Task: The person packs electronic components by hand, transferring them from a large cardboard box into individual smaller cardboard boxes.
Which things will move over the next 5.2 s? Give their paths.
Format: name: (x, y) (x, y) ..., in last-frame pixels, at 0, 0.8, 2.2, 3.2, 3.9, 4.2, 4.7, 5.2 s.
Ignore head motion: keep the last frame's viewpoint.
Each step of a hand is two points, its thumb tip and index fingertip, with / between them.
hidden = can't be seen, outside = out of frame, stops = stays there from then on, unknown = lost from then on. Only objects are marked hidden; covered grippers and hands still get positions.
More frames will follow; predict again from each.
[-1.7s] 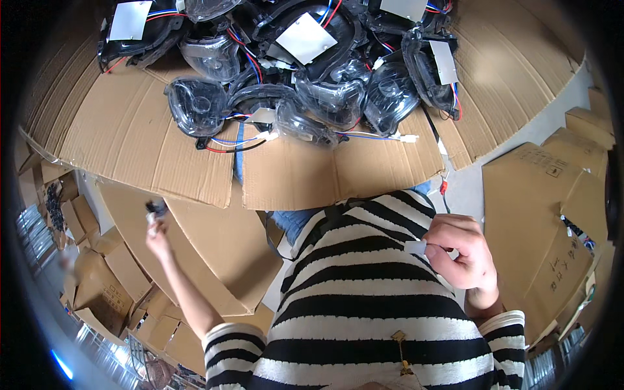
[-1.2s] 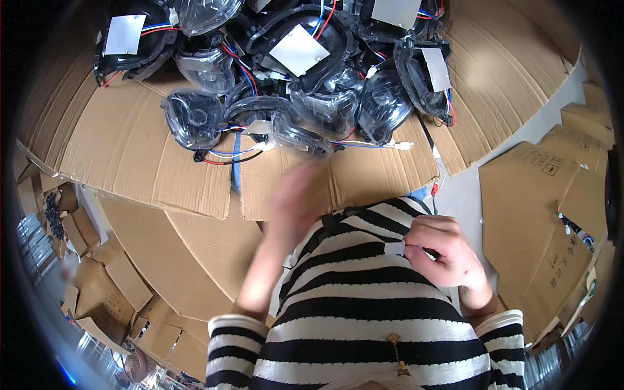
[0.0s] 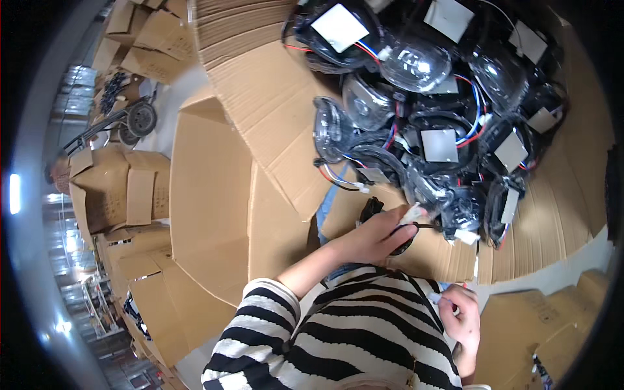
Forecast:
small white test connector with wires: (436, 297) (435, 291) (438, 266) (443, 280) (437, 295) (423, 294) (405, 291) (403, 294)
black lamp with clear lens and wires: (382, 222) (384, 227) (415, 215) (390, 223) (243, 206) (222, 201) (254, 207) (241, 203)
left hand: (413, 229)/(423, 215) (422, 265)/(431, 239) (415, 251)/(435, 238) (405, 259)/(412, 256) (136, 217)/(135, 209) (168, 186)/(168, 182) (228, 188)/(233, 186) (174, 206)/(178, 198)
right hand: (445, 301)/(445, 302) (441, 297)/(442, 299) (442, 267)/(440, 272) (447, 281)/(443, 291) (445, 296)/(439, 299) (431, 300)/(428, 300) (414, 296)/(414, 295) (411, 297)/(412, 296)

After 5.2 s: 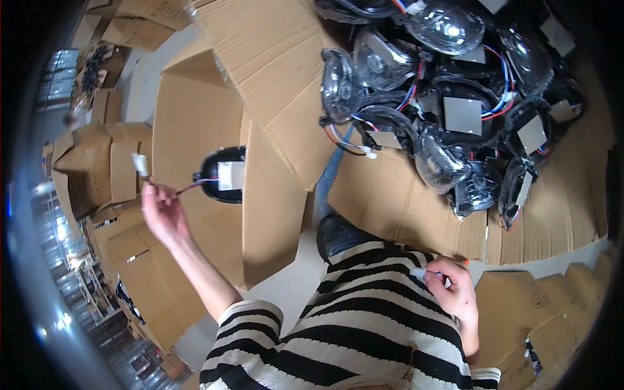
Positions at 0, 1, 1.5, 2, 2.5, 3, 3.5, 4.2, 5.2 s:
small white test connector with wires: (418, 273) (431, 290) (430, 269) (431, 275) (431, 274) (428, 278) (427, 268) (436, 263) (464, 281)
black lamp with clear lens and wires: (225, 175) (337, 219) (332, 216) (187, 209) hidden hidden hidden hidden hidden
black lamp with clear lens and wires: (340, 86) (340, 86) (340, 86) (340, 86) (340, 86) (332, 89) (427, 168) (439, 180) (448, 186)
left hand: (147, 189)/(152, 178) (375, 262)/(393, 256) (372, 254)/(388, 248) (98, 204)/(94, 196) (227, 161)/(230, 157) (340, 156)/(338, 152) (399, 220)/(408, 217) (403, 248)/(401, 250) (404, 245)/(411, 243)
right hand: (427, 277)/(427, 276) (440, 290)/(442, 292) (436, 273)/(437, 277) (439, 279)/(440, 282) (439, 277)/(440, 279) (435, 283)/(438, 280) (438, 272)/(439, 269) (443, 268)/(448, 264) (472, 283)/(476, 281)

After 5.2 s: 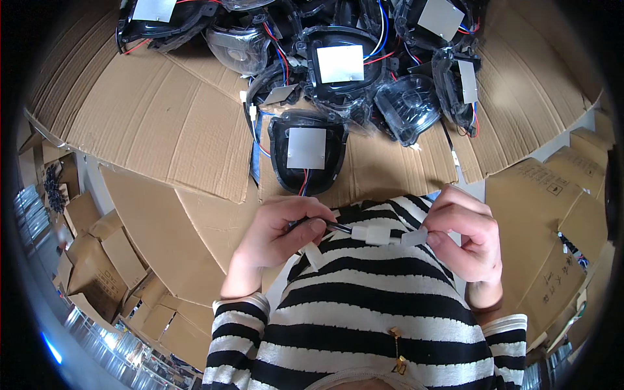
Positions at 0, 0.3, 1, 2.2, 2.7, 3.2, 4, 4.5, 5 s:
small white test connector with wires: (413, 238) (403, 245) (430, 214) (387, 243) (373, 236) (371, 233) (365, 248) (355, 210) (405, 235)
black lamp with clear lens and wires: (307, 150) (313, 151) (232, 209) hidden hidden hidden hidden hidden hidden
black lamp with clear lens and wires: (351, 107) (351, 107) (351, 107) (303, 138) (304, 139) (304, 134) (295, 148) (296, 146) (295, 152)
left hand: (322, 224)/(331, 218) (324, 227)/(331, 224) (108, 301)/(105, 289) (261, 150)/(261, 139) (307, 194)/(327, 183) (316, 180)/(324, 172) (317, 211)/(336, 173) (324, 203)/(330, 164) (336, 223)/(349, 212)
right hand: (428, 234)/(429, 233) (416, 242)/(417, 239) (438, 216)/(436, 216) (403, 243)/(402, 241) (393, 235)/(390, 233) (391, 231)/(387, 231) (377, 239)/(375, 236) (369, 217)/(373, 216) (422, 233)/(422, 230)

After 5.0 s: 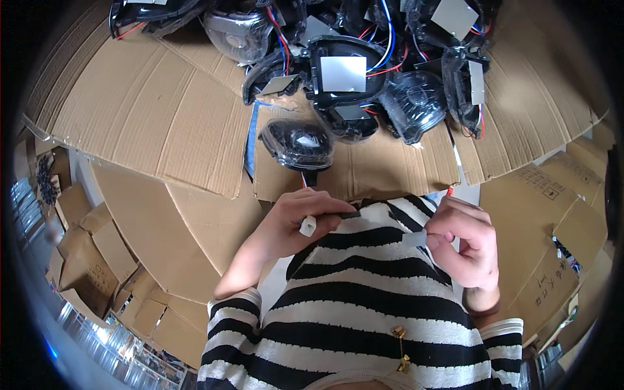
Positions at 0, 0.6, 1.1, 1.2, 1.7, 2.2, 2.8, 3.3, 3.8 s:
small white test connector with wires: (413, 239) (400, 240) (422, 236) (423, 237) (401, 244) (402, 239) (398, 241) (394, 248) (402, 220)
black lamp with clear lens and wires: (295, 145) (307, 142) (302, 150) (230, 222) hidden hidden hidden hidden hidden
black lamp with silver back plate and wires: (343, 74) (343, 74) (343, 74) (343, 74) (343, 74) (347, 66) (369, 135) (333, 165) (346, 138)
left hand: (338, 222)/(353, 211) (336, 230)/(349, 223) (200, 259)/(204, 244) (101, 298)/(99, 283) (173, 197)/(170, 195) (371, 97)/(366, 70) (351, 140)/(359, 129) (348, 207)/(378, 163) (342, 186)/(370, 144)
right hand: (430, 237)/(431, 235) (415, 239)/(419, 236) (433, 238)/(435, 236) (436, 237)/(438, 236) (418, 243)/(419, 239) (418, 244)/(420, 236) (417, 244)/(416, 236) (413, 247)/(415, 245) (412, 229)/(417, 226)

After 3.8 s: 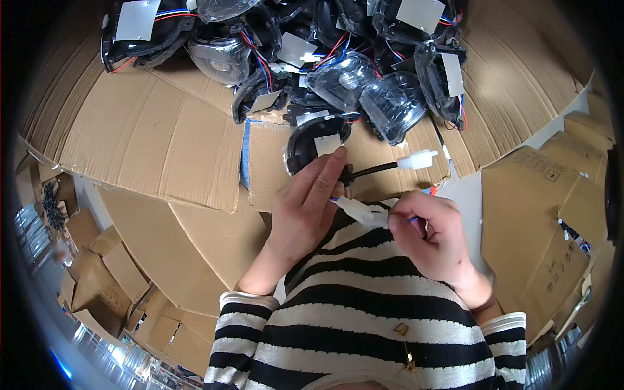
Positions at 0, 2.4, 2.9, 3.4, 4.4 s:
small white test connector with wires: (380, 219) (422, 243) (412, 246) (411, 217) (384, 267)
black lamp with silver back plate and wires: (320, 148) (317, 176) (321, 175) (317, 175) hidden
left hand: (325, 194)/(342, 151) (324, 224)/(334, 220) (329, 224)/(328, 224) (320, 202)/(324, 215) (179, 203)/(183, 202)
right hand: (392, 227)/(395, 224) (435, 240)/(436, 232) (429, 244)/(432, 233) (426, 219)/(430, 212) (402, 264)/(400, 260)

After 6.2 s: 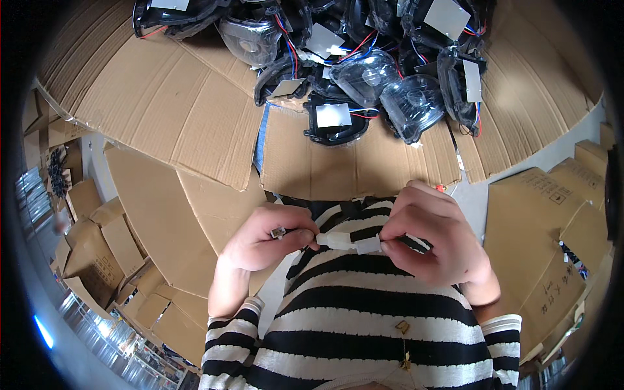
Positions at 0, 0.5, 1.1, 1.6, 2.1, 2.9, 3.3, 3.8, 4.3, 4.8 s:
small white test connector with wires: (368, 246) (369, 240) (397, 206) (417, 235) (409, 241) (424, 225) (391, 232) (353, 231) (345, 221) (351, 225)
black lamp with silver back plate and wires: hidden hidden (299, 237) (146, 234) hidden hidden hidden hidden hidden hidden
black lamp with clear lens and wires: (335, 120) (335, 120) (335, 120) (335, 120) (335, 120) (328, 129) (324, 148) (329, 155) stops
left hand: (308, 231)/(314, 233) (316, 230)/(322, 232) (307, 212)/(314, 213) (73, 278)/(73, 270) (152, 191)/(157, 188) (323, 110)/(327, 119) (289, 171)/(292, 168) (311, 207)/(313, 182) (318, 231)/(326, 235) (332, 233)/(333, 242)
right hand: (392, 243)/(396, 238) (392, 240)/(398, 234) (413, 208)/(419, 205) (417, 238)/(422, 237) (423, 243)/(431, 240) (424, 230)/(430, 224) (409, 234)/(413, 227) (372, 229)/(374, 226) (359, 222)/(360, 217) (364, 224)/(367, 219)

